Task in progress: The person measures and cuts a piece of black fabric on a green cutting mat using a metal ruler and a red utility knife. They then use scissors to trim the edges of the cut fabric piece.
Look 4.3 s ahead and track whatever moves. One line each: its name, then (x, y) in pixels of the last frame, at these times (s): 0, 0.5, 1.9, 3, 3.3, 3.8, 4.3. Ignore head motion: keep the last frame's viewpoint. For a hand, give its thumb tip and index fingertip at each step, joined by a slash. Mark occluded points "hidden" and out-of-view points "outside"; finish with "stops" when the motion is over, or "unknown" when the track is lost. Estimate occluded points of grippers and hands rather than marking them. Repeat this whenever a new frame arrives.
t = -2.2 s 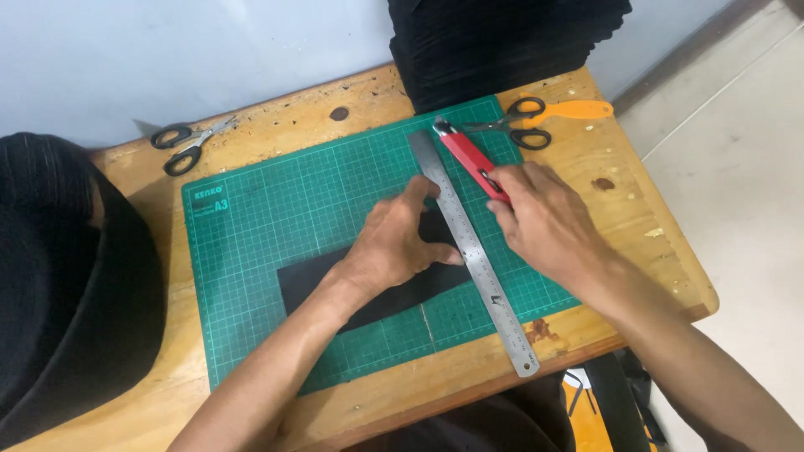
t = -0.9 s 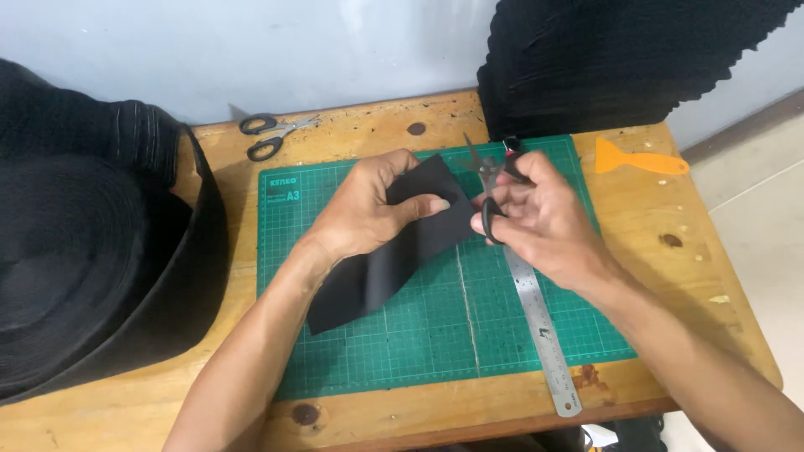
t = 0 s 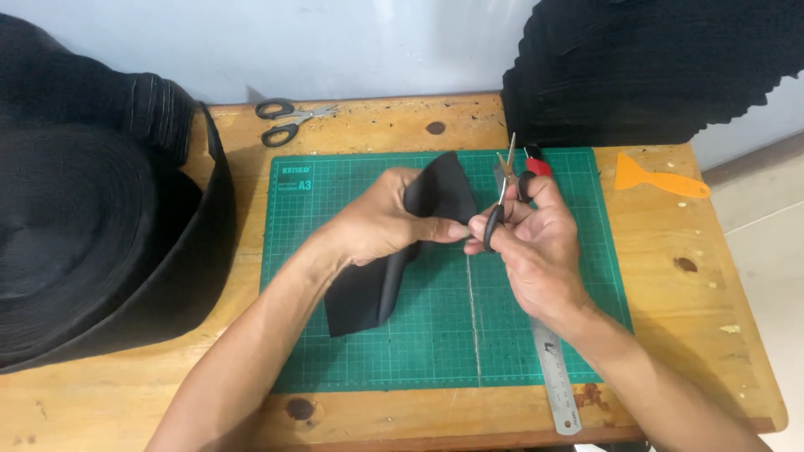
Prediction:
black fabric piece: (394, 261) (372, 232) (380, 234) (382, 241) (383, 243) (374, 231) (381, 230)
black-handled scissors: (506, 178) (479, 224) (474, 224) (474, 226) (472, 221) (478, 229) (473, 227)
left hand: (475, 236)/(469, 210) (436, 197)/(430, 172) (441, 182)/(435, 158) (444, 194)/(439, 185) (447, 194)/(442, 188) (435, 196)/(430, 170) (440, 186)/(437, 155)
right hand: (475, 219)/(508, 193) (475, 259)/(476, 258) (466, 250)/(479, 269) (468, 256)/(475, 266) (466, 250)/(477, 269) (477, 257)/(484, 273) (471, 260)/(482, 274)

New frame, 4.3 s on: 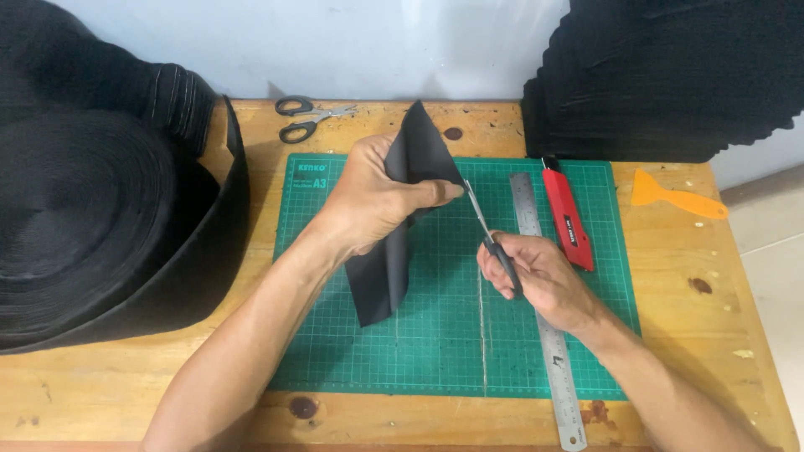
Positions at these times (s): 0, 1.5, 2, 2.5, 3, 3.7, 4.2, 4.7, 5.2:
black fabric piece: (398, 234) (397, 235) (399, 235) (398, 237) (409, 240) (408, 244) (412, 248) (411, 248) (415, 255)
black-handled scissors: (490, 236) (487, 237) (490, 237) (511, 224) (511, 232) (501, 236) stops
left hand: (461, 193)/(460, 161) (459, 193)/(458, 166) (457, 199)/(453, 174) (465, 198)/(459, 175) (465, 190)/(466, 179) (466, 191)/(466, 189) (469, 196)/(472, 200) (470, 197)/(467, 212) (480, 204)/(477, 220)
right hand: (487, 269)/(496, 284) (482, 265)/(491, 283) (488, 268)/(498, 282) (503, 249)/(508, 273) (511, 261)/(504, 276) (494, 259)/(506, 282) stops

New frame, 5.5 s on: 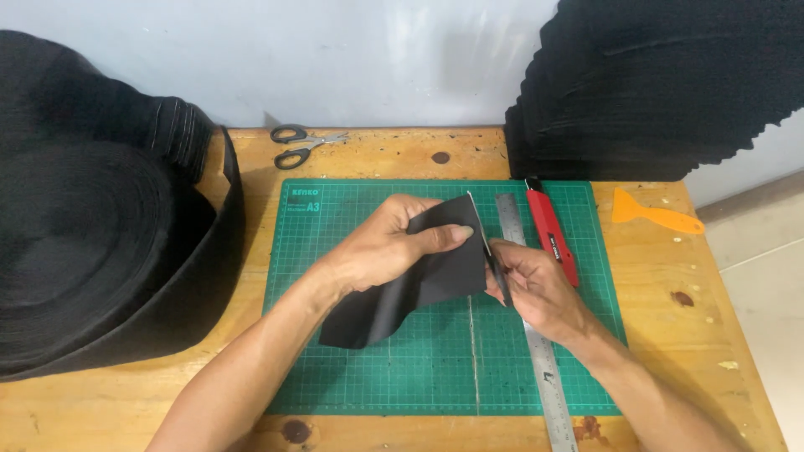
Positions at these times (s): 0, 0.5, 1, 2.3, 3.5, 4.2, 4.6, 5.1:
black fabric piece: (407, 279) (410, 276) (410, 277) (410, 278) (378, 265) (389, 310) (390, 311) (389, 284)
black-handled scissors: (487, 249) (488, 249) (490, 251) (489, 248) (526, 214) (482, 238) (479, 241) (510, 225)
left hand: (468, 236)/(461, 248) (462, 212)/(465, 230) (459, 212)/(461, 233) (464, 216)/(465, 233) (423, 211)/(422, 207) (432, 259)/(426, 225) (441, 258)/(428, 190) (411, 213)/(416, 202)
right hand: (478, 276)/(491, 298) (474, 273)/(494, 302) (483, 279)/(492, 298) (482, 275)/(494, 296) (500, 253)/(489, 232) (486, 277)/(495, 240) (486, 281)/(494, 241) (491, 254)/(509, 228)

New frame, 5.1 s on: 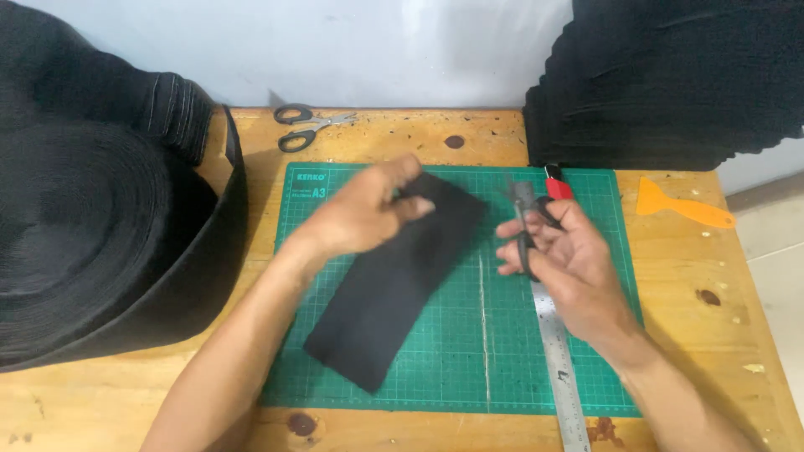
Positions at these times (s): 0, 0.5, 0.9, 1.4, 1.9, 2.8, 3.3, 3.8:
black fabric piece: (396, 279) (401, 214) (410, 246) (388, 256) (391, 261) (387, 267) (403, 285) (410, 285)
black-handled scissors: (528, 218) (544, 220) (515, 243) (500, 255) (503, 254) (497, 257) (524, 237) (529, 230)
left hand: (420, 203)/(426, 192) (402, 144)/(399, 144) (417, 192)/(421, 199) (416, 189)/(407, 209) (428, 193)/(414, 214) (438, 202)/(423, 224) (459, 233)/(450, 233) (480, 239)/(476, 207)
right hand: (506, 250)/(526, 221) (546, 248)/(518, 259) (516, 276)/(523, 289) (496, 293)/(510, 300) (500, 288)/(503, 299) (488, 290)/(509, 308) (497, 267)/(508, 259) (492, 265)/(506, 261)

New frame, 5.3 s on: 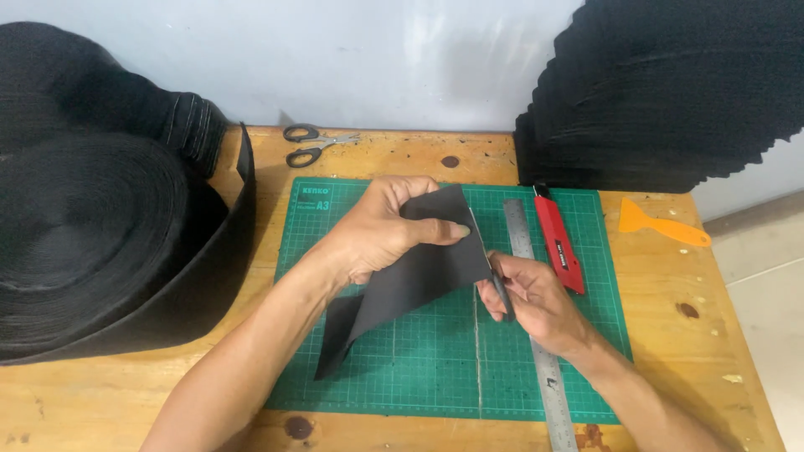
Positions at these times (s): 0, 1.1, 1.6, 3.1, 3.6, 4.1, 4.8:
black fabric piece: (402, 279) (380, 244) (409, 291) (374, 262) (376, 268) stops
black-handled scissors: (491, 266) (483, 268) (520, 240) (480, 267) (476, 270) stops
left hand: (462, 232)/(449, 220) (431, 190)/(415, 177) (481, 251)/(465, 231) (437, 217)/(435, 191) (443, 227)/(436, 198) stops
right hand: (477, 291)/(487, 303) (478, 297)/(489, 312) (493, 270)/(505, 261) (483, 290)/(482, 313) (474, 295)/(480, 314) stops

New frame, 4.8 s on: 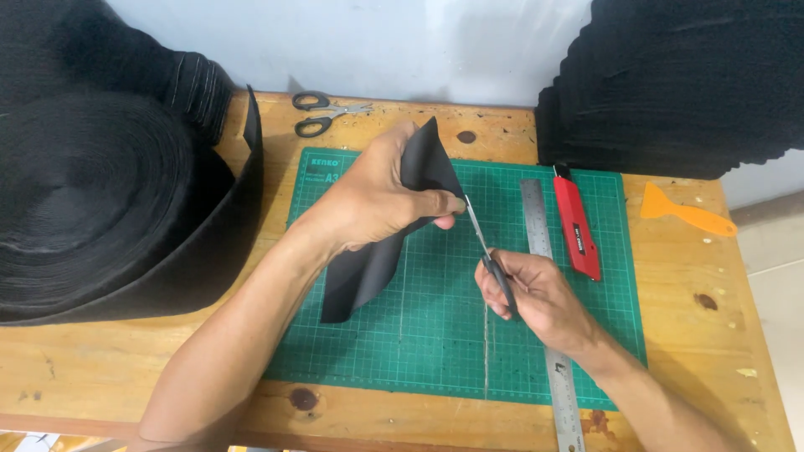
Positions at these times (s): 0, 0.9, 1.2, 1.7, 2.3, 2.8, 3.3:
black fabric piece: (387, 245) (388, 245) (387, 245) (388, 246) (387, 245) (398, 248) (403, 255)
left hand: (461, 207)/(448, 177) (464, 212)/(451, 181) (463, 209)/(452, 177) (465, 211)/(452, 182) (464, 212)/(451, 184) (476, 225)/(467, 214) (481, 236)/(472, 223)

